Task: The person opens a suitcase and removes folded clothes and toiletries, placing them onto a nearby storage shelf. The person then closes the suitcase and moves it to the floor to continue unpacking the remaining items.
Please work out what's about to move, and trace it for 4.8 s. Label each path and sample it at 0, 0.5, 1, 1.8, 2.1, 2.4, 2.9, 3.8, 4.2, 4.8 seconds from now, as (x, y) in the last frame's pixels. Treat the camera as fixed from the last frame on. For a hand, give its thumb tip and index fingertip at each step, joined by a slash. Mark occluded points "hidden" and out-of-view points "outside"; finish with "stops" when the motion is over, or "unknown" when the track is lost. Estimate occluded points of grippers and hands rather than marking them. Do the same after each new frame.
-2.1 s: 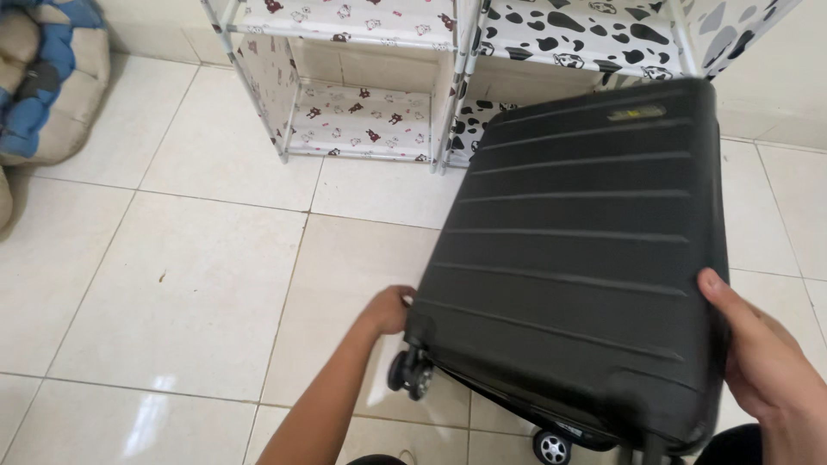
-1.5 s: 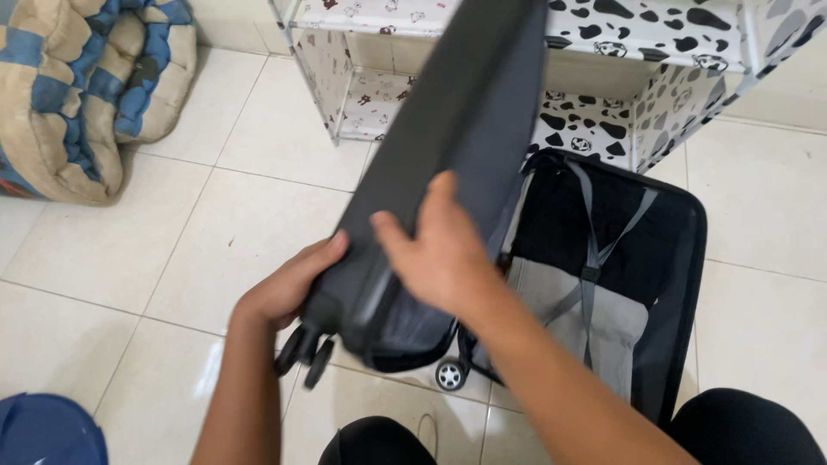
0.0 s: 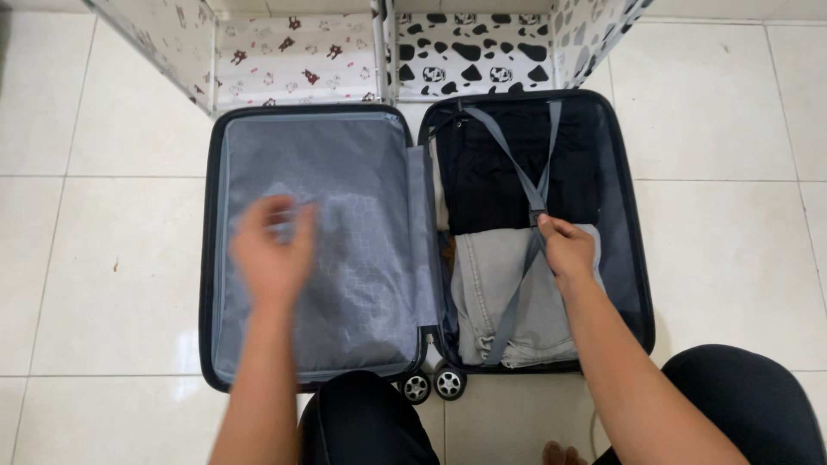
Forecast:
folded light grey jeans: (519, 294) (519, 294) (519, 294) (519, 294) (519, 294) (519, 294) (523, 271) (532, 273) stops
left hand: (309, 212)/(288, 206) (549, 195)/(537, 205) (543, 157)/(535, 168) (533, 177)/(519, 167) (540, 194)/(529, 180) (507, 210)/(491, 204) (509, 276)/(457, 258) (507, 262)/(440, 262) (525, 268)/(463, 261) (529, 268)/(476, 251)
right hand: (543, 217)/(540, 221) (548, 215)/(545, 216) (534, 234)/(529, 235) (511, 387)/(508, 376) (515, 442)/(515, 418) (543, 274)/(549, 281) (578, 238)/(590, 252) (568, 244)/(590, 267) (576, 239)/(593, 258) (581, 240)/(598, 245)

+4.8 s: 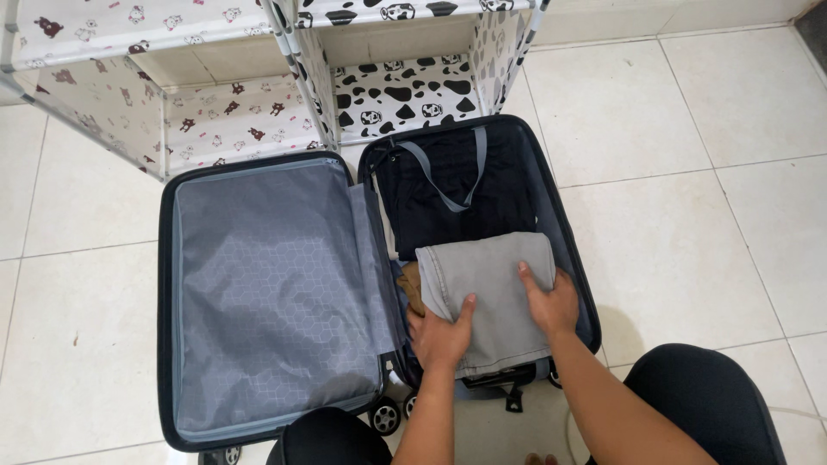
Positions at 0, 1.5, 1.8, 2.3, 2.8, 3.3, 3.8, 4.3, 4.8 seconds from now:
folded light grey jeans: (488, 302) (270, 330) stops
folded brown drawstring pants: (410, 284) (410, 284) (470, 331) (486, 316) (491, 321) (477, 320) (473, 324) (464, 200) (464, 201)
folded black and beige clothes stack: (456, 190) (456, 190) (456, 190) (456, 190) (456, 190) (456, 190) (456, 190) (456, 190) (387, 193)
left hand: (475, 302)/(426, 292) (235, 311)/(153, 310) (455, 306)/(409, 274) (471, 313)/(444, 308) (468, 315)/(450, 299) (465, 310)/(437, 307) (460, 311)/(439, 290) (440, 192)/(398, 182) (434, 197)/(390, 215)
right hand: (520, 267)/(541, 269) (327, 293)/(355, 278) (487, 261)/(511, 249) (525, 261)/(544, 279) (459, 182)/(472, 178) (510, 275)/(553, 286) (508, 308)/(517, 295) (499, 195)/(527, 177) (501, 192)/(509, 202)

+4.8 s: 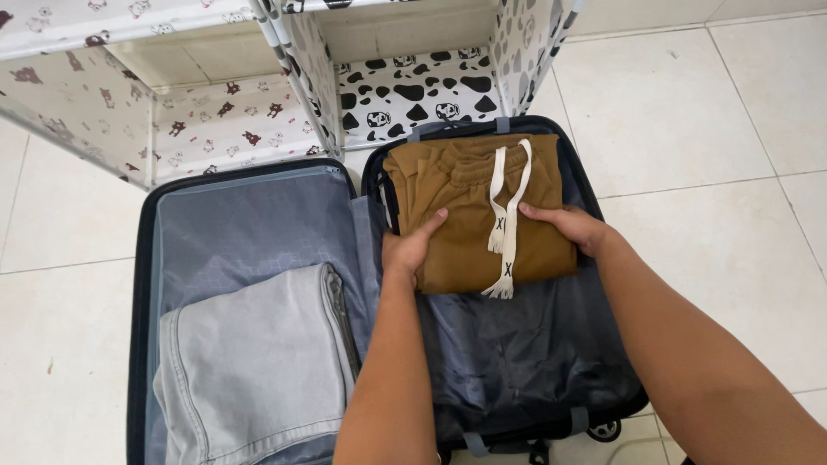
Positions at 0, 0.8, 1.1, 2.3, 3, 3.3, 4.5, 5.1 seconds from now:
folded brown drawstring pants: (478, 213) (520, 189) outside hidden hidden hidden hidden hidden
folded black and beige clothes stack: (392, 207) (470, 307) (512, 376) hidden hidden hidden hidden hidden
left hand: (444, 213)/(395, 229) (456, 173)/(395, 183) outside/(330, 31) unknown
right hand: (521, 205)/(529, 214) (585, 186)/(561, 191) outside unknown

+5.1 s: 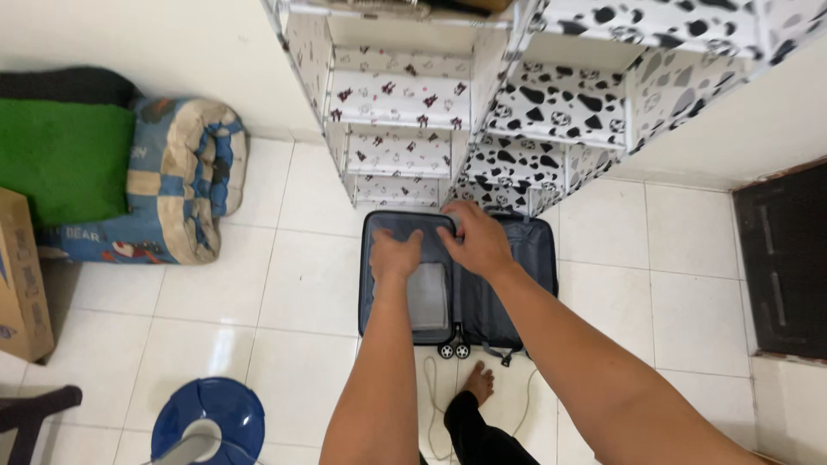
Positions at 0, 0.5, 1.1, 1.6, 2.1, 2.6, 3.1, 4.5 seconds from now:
folded light grey jeans: (424, 296) (424, 296) (417, 303) (416, 284) (444, 239) (410, 120) (402, 93) (416, 101)
left hand: (420, 234)/(385, 233) (413, 303)/(406, 302) (405, 303)/(378, 297) (398, 281)/(388, 277) (417, 226)/(391, 221) (381, 144)/(348, 115) (378, 88)/(340, 52) (405, 279)/(396, 269)
right hand: (441, 232)/(448, 211) (435, 295)/(443, 278) (429, 296)/(449, 288) (432, 273)/(443, 266) (468, 216)/(478, 209) (441, 118)/(458, 105) (430, 75)/(468, 62) (456, 296)/(467, 277)

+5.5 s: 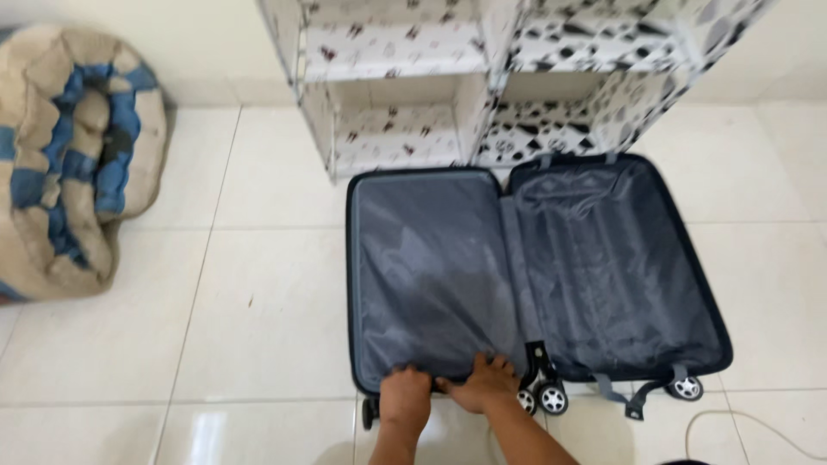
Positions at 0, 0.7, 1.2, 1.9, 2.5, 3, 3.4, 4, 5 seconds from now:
left hand: (423, 382)/(425, 379) (427, 364)/(429, 360) (434, 365)/(429, 352) (454, 239)/(444, 182) (454, 240)/(444, 193) (446, 229)/(431, 196) (377, 221)/(355, 196) (363, 220)/(372, 236) (375, 351)/(359, 310)
right hand: (439, 376)/(484, 344) (448, 382)/(469, 339) (437, 377)/(475, 334) (493, 181)/(500, 169) (508, 165)/(514, 164) (460, 162)/(468, 163) (377, 175)/(380, 170) (384, 273)/(387, 273) (467, 385)/(469, 380)

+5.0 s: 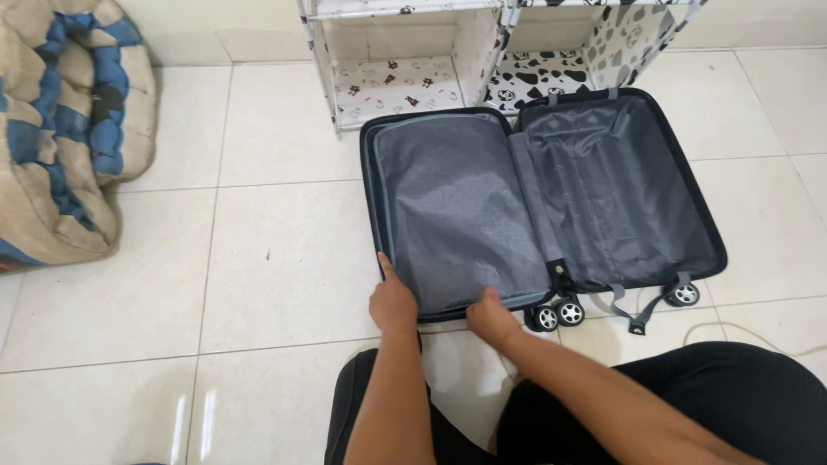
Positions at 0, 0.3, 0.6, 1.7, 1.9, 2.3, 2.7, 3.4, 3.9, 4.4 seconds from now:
folded blue shirts: hidden hidden hidden (464, 280) (464, 280) (457, 275) (456, 279) (456, 272) (494, 168) (640, 35)
left hand: (396, 290)/(378, 252) (398, 293)/(381, 251) (399, 293)/(382, 251) (404, 290)/(385, 250) (405, 284)/(390, 247) (459, 283)/(401, 262) (453, 287)/(409, 272) (455, 282)/(434, 256) (482, 183)/(461, 158) (636, 46)/(600, 21)
right hand: (482, 319)/(484, 315) (524, 310)/(526, 309) (481, 301)/(488, 287) (675, 250)/(673, 261) (551, 237)/(563, 239) (477, 289)/(504, 244) (482, 285)/(500, 261) (480, 272)/(487, 250) (589, 126)/(535, 155) (643, 40)/(690, 28)

